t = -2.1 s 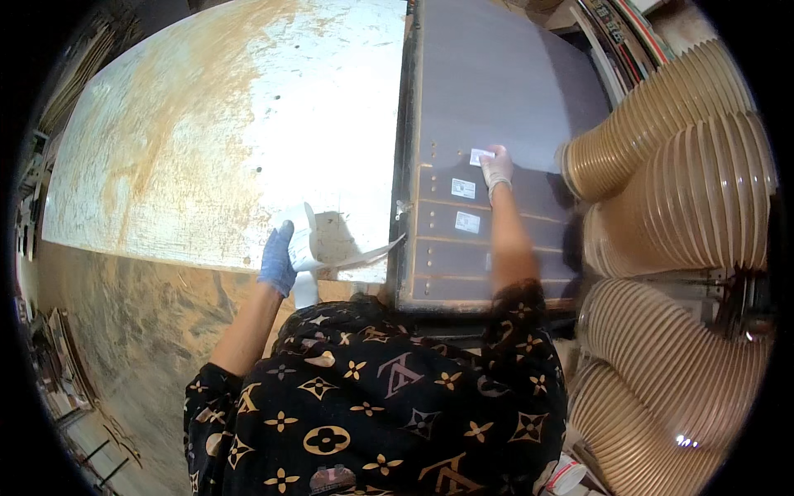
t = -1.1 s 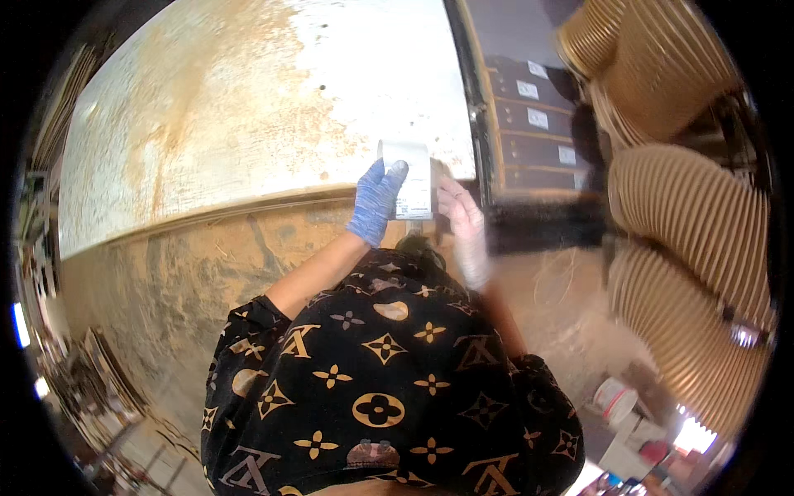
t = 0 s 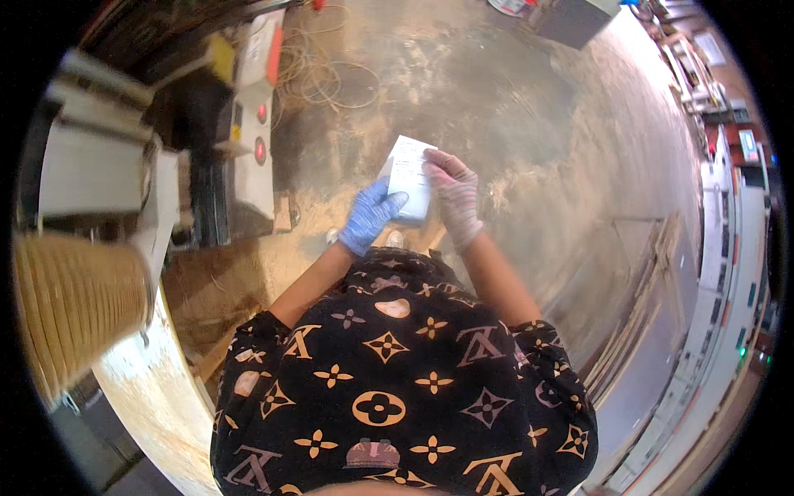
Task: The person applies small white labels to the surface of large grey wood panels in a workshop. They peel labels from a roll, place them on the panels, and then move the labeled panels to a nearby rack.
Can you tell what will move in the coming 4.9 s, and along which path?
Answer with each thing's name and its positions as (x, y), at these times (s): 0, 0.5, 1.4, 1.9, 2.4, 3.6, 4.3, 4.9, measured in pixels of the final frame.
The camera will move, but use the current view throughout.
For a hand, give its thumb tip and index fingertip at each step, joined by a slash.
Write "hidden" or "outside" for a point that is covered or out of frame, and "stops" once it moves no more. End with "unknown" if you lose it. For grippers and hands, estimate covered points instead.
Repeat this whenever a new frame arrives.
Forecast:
long white label strip: (408, 177) (411, 84) (502, 16) outside outside (497, 6) (431, 51) (331, 158)
left hand: (404, 198)/(407, 182) (405, 59)/(408, 55) (504, 25)/(499, 17) outside outside (510, 10)/(497, 4) (429, 55)/(416, 56) (327, 154)/(322, 151)
right hand: (426, 167)/(425, 153) (428, 103)/(422, 96) (512, 30)/(510, 20) outside outside (504, 5)/(501, 3) (425, 41)/(422, 42) (317, 138)/(317, 140)

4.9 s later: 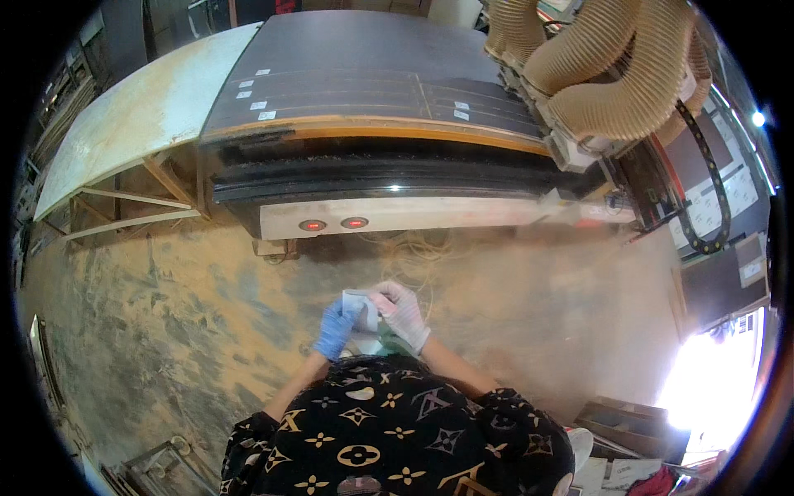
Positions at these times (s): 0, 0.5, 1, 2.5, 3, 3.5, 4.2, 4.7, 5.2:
long white label strip: (360, 312) (353, 197) (350, 153) (358, 109) (367, 94) (364, 86) (367, 110) (375, 114) (384, 108)
small white label: hidden hidden (379, 126) (423, 77) stops
left hand: (364, 308)/(368, 303) (352, 196)/(355, 195) (349, 151)/(350, 149) (359, 107)/(354, 108) (368, 97)/(364, 94) (365, 94)/(361, 89) (359, 119)/(363, 122) (364, 126)/(368, 124) (377, 106)/(382, 108)
right hand: (379, 298)/(377, 298) (364, 184)/(363, 187) (389, 134)/(388, 133) (438, 81)/(447, 77) (400, 76)/(395, 80) (375, 86)/(376, 76) (378, 91)/(380, 86) (392, 93)/(395, 90) (391, 104)/(393, 95)

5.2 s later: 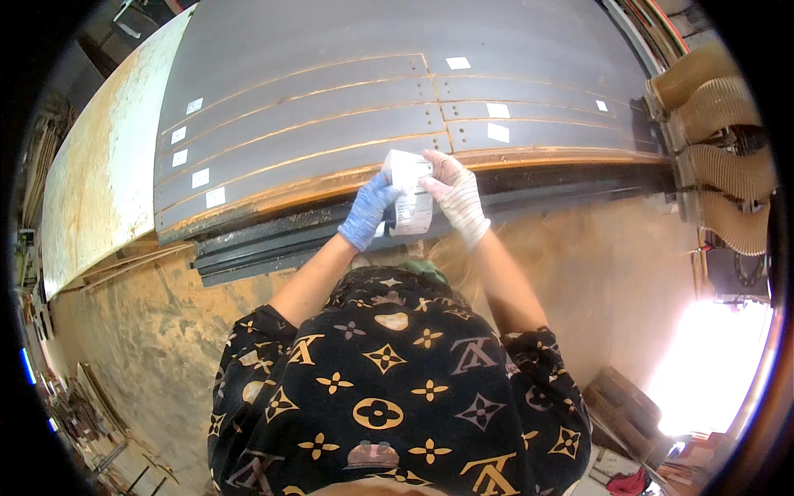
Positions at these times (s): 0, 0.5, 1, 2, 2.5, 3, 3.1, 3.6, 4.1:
long white label strip: (409, 186) (397, 156) (365, 140) (350, 123) (349, 120) (366, 128) (370, 126) (345, 163) (328, 190)
left hand: (397, 183)/(405, 176) (379, 139)/(383, 140) (339, 118)/(343, 118) (335, 111)/(332, 118) (332, 111)/(330, 117) (347, 106)/(346, 110) (354, 105)/(357, 106) (328, 139)/(333, 132) (307, 153)/(312, 147)
right hand: (421, 181)/(422, 153) (416, 156)/(412, 151) (363, 130)/(354, 112) (390, 17)/(394, 16) (373, 31)/(386, 16) (407, 114)/(405, 102) (416, 121)/(410, 110) (378, 161)/(371, 140) (357, 203)/(348, 177)

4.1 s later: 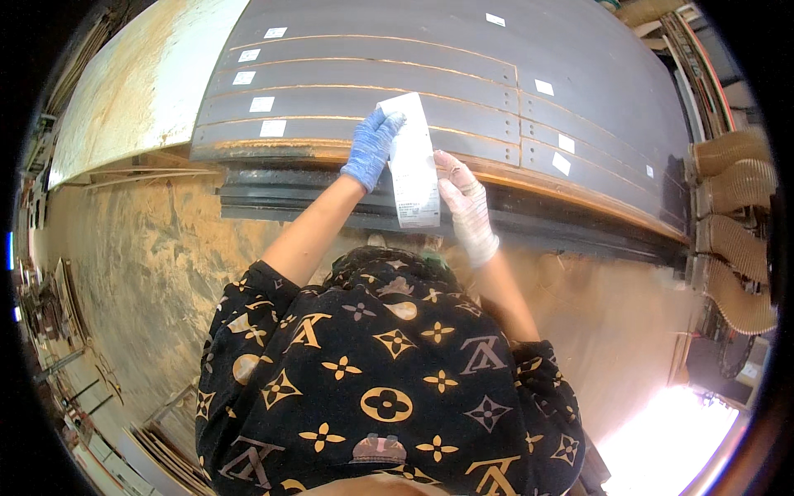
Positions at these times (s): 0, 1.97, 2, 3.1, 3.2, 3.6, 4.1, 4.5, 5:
long white label strip: (412, 159) (273, 138) (266, 138) hidden hidden (204, 122) (232, 139) (247, 136) (489, 463)
small white label: hidden (344, 37) (340, 32) outside outside outside outside outside hidden
left hand: (401, 116)/(406, 114) (227, 128)/(233, 125) (222, 127)/(227, 125) (215, 123)/(214, 125) (214, 120)/(214, 122) (211, 118)/(211, 119) (217, 127)/(217, 126) (241, 131)/(245, 129) (485, 469)/(506, 455)
right hand: (441, 181)/(437, 154) (368, 46)/(367, 45) (366, 35)/(366, 33) outside outside outside (324, 85)/(336, 77) (365, 216)/(375, 201) (477, 479)/(485, 468)

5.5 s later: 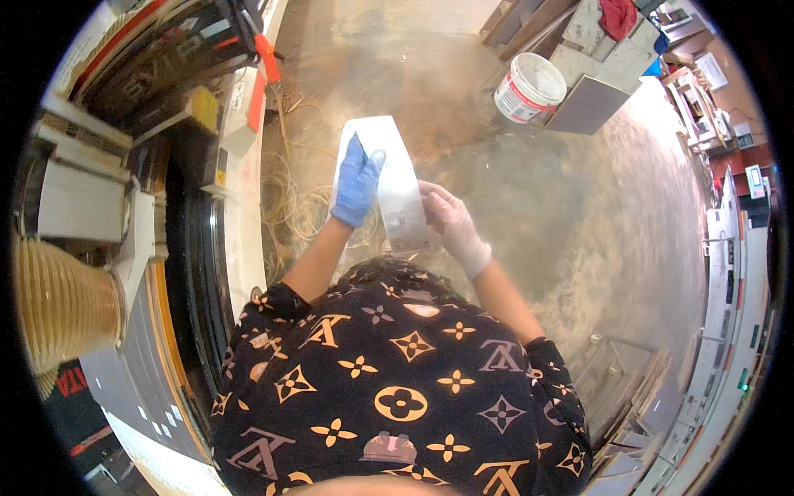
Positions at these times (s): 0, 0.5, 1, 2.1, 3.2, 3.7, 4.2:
long white label strip: (391, 174) (432, 107) (474, 49) outside outside stops
left hand: (384, 154)/(379, 131) (425, 75)/(424, 62) (462, 29)/(459, 22) outside (419, 9)/outside outside/(419, 4) outside
right hand: (433, 194)/(415, 186) (465, 145)/(456, 136) (506, 77)/(498, 69) (501, 36)/(495, 34) outside (472, 4)/(466, 3) (463, 4)/outside

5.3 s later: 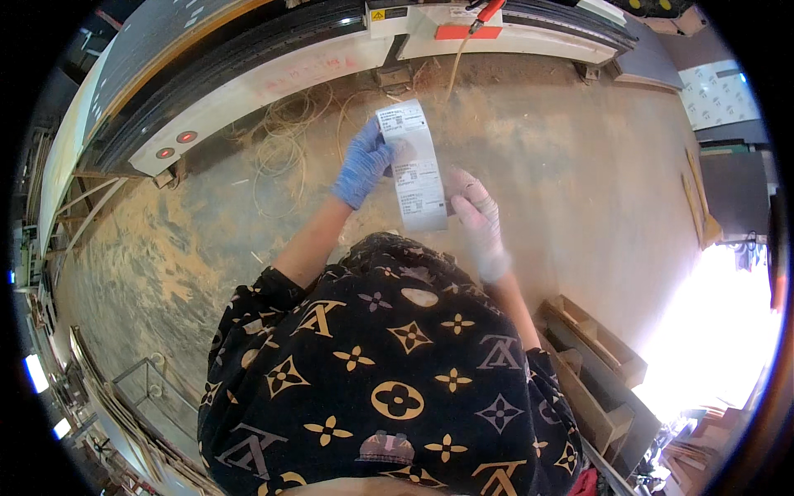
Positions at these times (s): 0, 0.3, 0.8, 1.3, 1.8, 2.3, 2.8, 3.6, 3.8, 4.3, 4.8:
long white label strip: (413, 165) (413, 170) (409, 169) (441, 176) (505, 180) (601, 192) (603, 133) (572, 34) (562, 17) outside outside
small white label: hidden hidden hidden hidden hidden hidden hidden (598, 41) (590, 22) outside outside
left hand: (405, 144)/(401, 119) (406, 147)/(403, 125) (401, 153)/(401, 127) (436, 178)/(437, 145) (496, 195)/(502, 169) (591, 208)/(591, 189) (599, 141)/(599, 128) (571, 28)/(561, 19) (561, 12)/(551, 6) outside outside
right hand: (456, 200)/(450, 178) (450, 203)/(444, 180) (433, 210)/(432, 179) (456, 185)/(459, 164) (516, 195)/(522, 182) (615, 207)/(619, 203) (623, 132)/(622, 134) (607, 47)/(603, 44) (598, 26)/(593, 23) outside outside

